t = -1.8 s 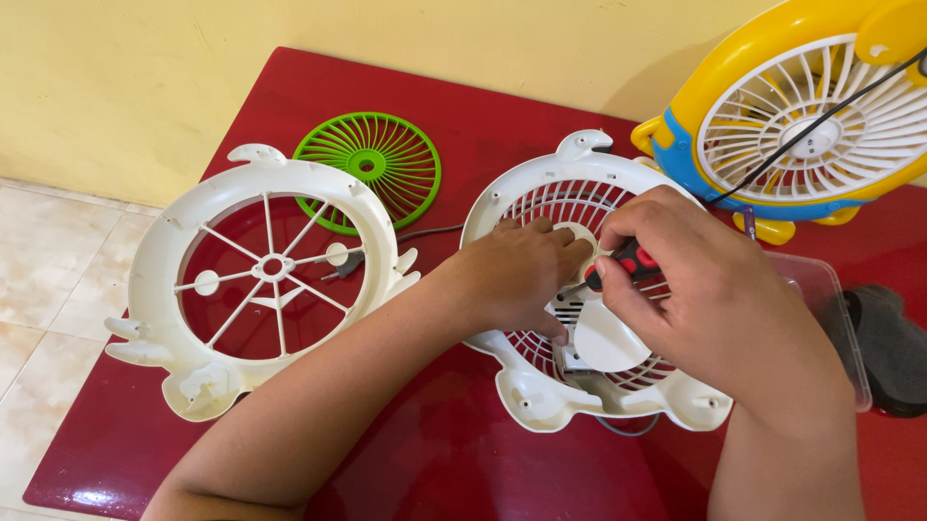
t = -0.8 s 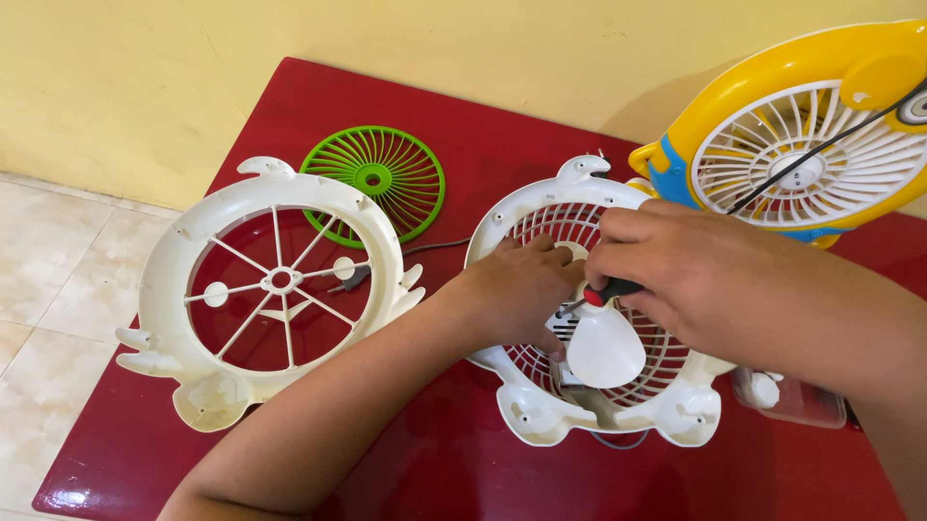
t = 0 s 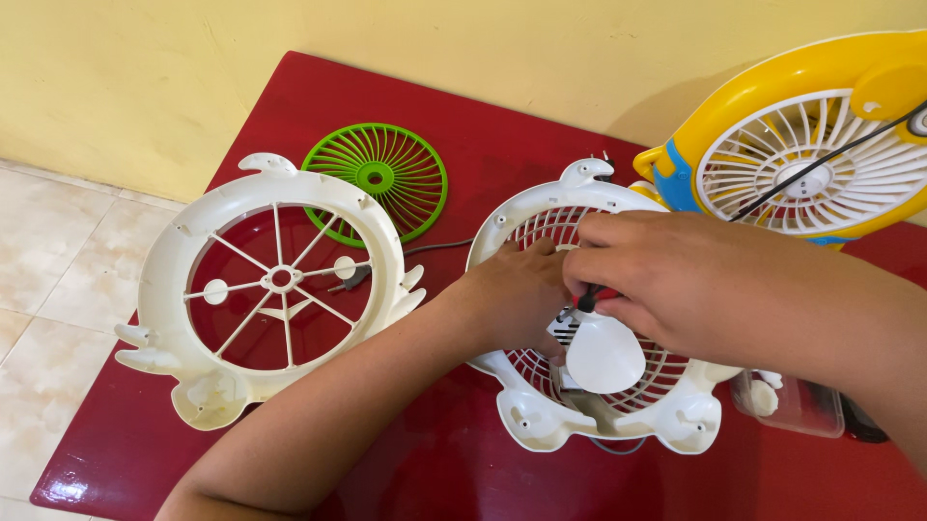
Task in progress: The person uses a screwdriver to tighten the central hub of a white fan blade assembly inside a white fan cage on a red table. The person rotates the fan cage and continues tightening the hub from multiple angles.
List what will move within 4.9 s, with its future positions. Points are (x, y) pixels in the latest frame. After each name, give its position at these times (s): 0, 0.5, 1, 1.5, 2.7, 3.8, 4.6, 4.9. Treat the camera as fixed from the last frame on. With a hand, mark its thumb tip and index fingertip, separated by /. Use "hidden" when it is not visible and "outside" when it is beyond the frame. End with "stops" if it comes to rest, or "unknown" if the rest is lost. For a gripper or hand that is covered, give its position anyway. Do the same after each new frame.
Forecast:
red and black screwdriver: (592, 295) (587, 303) (589, 301) (577, 312) (573, 309) (594, 276) (615, 279) (619, 288)
left hand: (548, 366)/(571, 297) (547, 364)/(568, 296) (548, 366)/(575, 290) (550, 367)/(580, 304) (551, 369)/(574, 305) (550, 362)/(574, 285) (550, 363)/(578, 283) (548, 361)/(584, 275)
right hand: (607, 321)/(582, 292) (638, 315)/(606, 309) (642, 312)/(605, 306) (646, 333)/(618, 326) (622, 324)/(600, 319) (579, 304)/(588, 235) (638, 280)/(633, 237) (644, 266)/(643, 228)

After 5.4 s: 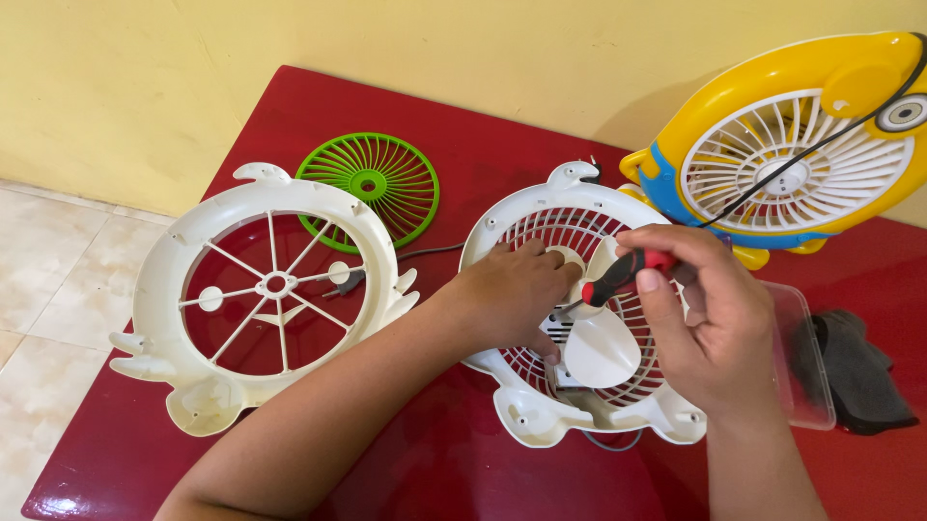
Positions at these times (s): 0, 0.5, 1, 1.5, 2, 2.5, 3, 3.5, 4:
red and black screwdriver: (608, 282) (615, 289) (618, 295) (629, 305) (633, 311) (624, 309) (615, 308) (621, 314) (621, 317)
right hand: (643, 277)/(642, 247) (649, 283)/(643, 249) (667, 292)/(655, 265) (632, 290)/(665, 267) (660, 341)/(652, 305) (642, 344)/(631, 316) (627, 336)/(623, 318) (652, 347)/(637, 320) (638, 336)/(650, 294)

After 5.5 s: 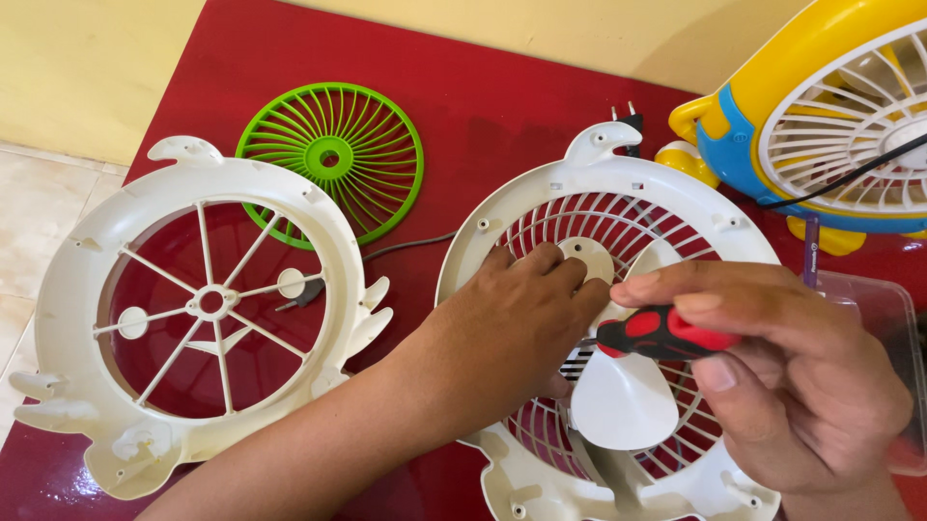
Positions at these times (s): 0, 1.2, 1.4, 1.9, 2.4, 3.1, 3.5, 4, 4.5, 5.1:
right hand: (656, 367)/(685, 321) (673, 354)/(694, 299) (697, 362)/(693, 315) (637, 359)/(662, 321) (651, 360)/(680, 328) (636, 356)/(666, 315) (643, 355)/(677, 312) (695, 357)/(696, 318) (683, 341)/(689, 317) (690, 363)/(713, 325)

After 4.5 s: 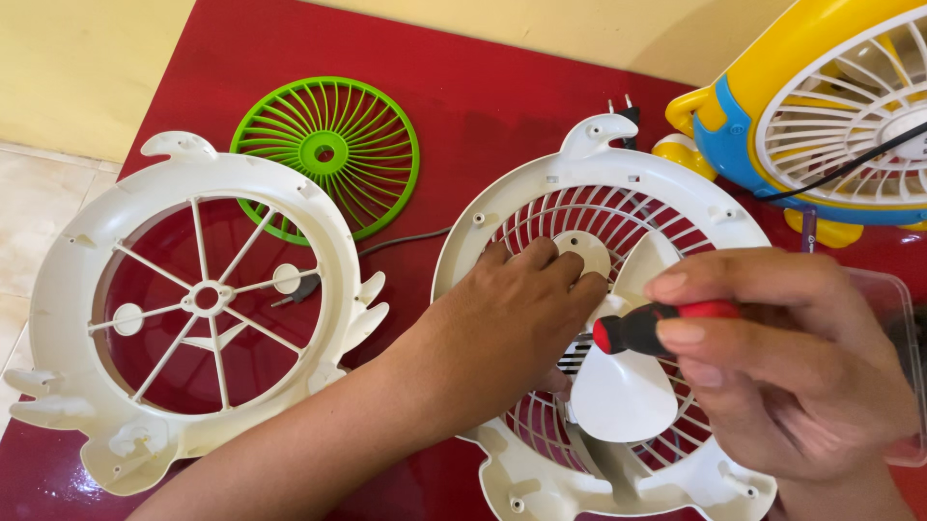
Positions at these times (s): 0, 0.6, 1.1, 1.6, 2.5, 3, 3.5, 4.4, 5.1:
red and black screwdriver: (637, 330) (642, 334) (635, 333) (649, 334) (646, 333) (651, 330) (639, 332) (646, 324) (637, 309)
left hand: (557, 389)/(586, 294) (563, 391)/(592, 290) (561, 392)/(589, 291) (559, 391)/(583, 294) (559, 391)/(585, 293) (550, 396)/(667, 232) (681, 387)/(726, 259) (613, 384)/(702, 261) (662, 361)/(651, 296)
right hand: (676, 334)/(682, 310) (683, 356)/(705, 318) (671, 352)/(676, 309) (710, 351)/(709, 312) (705, 340)/(714, 311) (691, 349)/(707, 309) (689, 364)/(711, 324) (695, 343)/(709, 317) (666, 334)/(723, 304)

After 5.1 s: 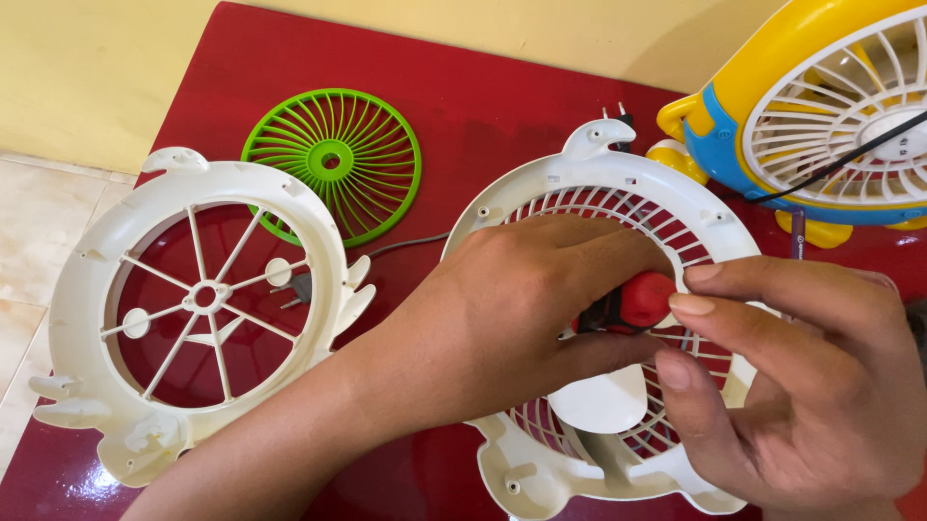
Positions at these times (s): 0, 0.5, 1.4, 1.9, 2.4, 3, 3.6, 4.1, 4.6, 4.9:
red and black screwdriver: (626, 307) (622, 300) (648, 404) outside outside (385, 424) (392, 408) (462, 298) (446, 261) (436, 264)
white fan cage with motor and blades: (603, 321) (603, 321) (640, 330) outside outside outside outside (764, 462) (655, 385) (630, 369)
left hand: (650, 357)/(637, 294) (650, 368)/(640, 282) (655, 466)/(688, 398) outside outside (632, 396)/(525, 305) (632, 378)/(539, 304) (568, 284)/(524, 250) (529, 272)/(508, 251) (514, 270)/(489, 262)
right hand: (656, 331)/(709, 300) (691, 251)/(731, 172) (676, 321)/(821, 167) (666, 469)/outside (707, 434)/outside (712, 404)/outside (721, 415)/outside (728, 400)/outside (671, 354)/(763, 220) (628, 412)/(602, 303)

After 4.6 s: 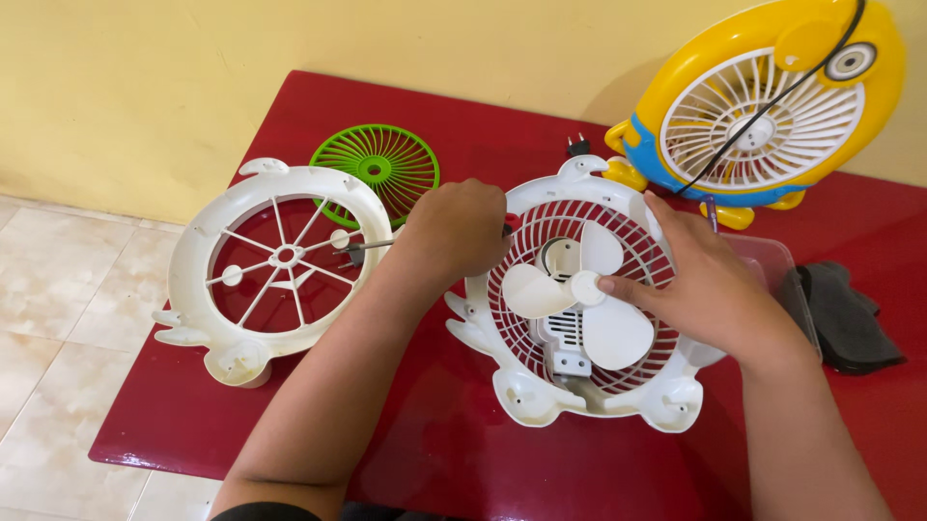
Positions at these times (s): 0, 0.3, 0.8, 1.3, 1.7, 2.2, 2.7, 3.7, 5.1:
red and black screwdriver: (442, 234) (434, 239) (428, 236) (431, 229) (428, 228) (665, 283) (641, 228) (662, 164) (678, 209)
white fan cage with motor and blades: (584, 292) (569, 292) (564, 290) (560, 293) (561, 291) (560, 281) (579, 289) (569, 291) (556, 275)
left hand: (501, 239)/(486, 227) (491, 242)/(473, 238) (484, 234)/(468, 231) (480, 230)/(476, 218) (473, 219)/(473, 221) (647, 313)/(647, 223) (546, 297)/(600, 253) (574, 326)/(588, 277) (540, 300)/(544, 266)
right hand: (602, 289)/(654, 197) (573, 327)/(551, 254) (578, 311)/(547, 277) (579, 321)/(547, 288) (576, 322)/(552, 272) (614, 266)/(625, 230) (674, 252)/(667, 229) (675, 205)/(672, 184) (640, 217)/(688, 178)

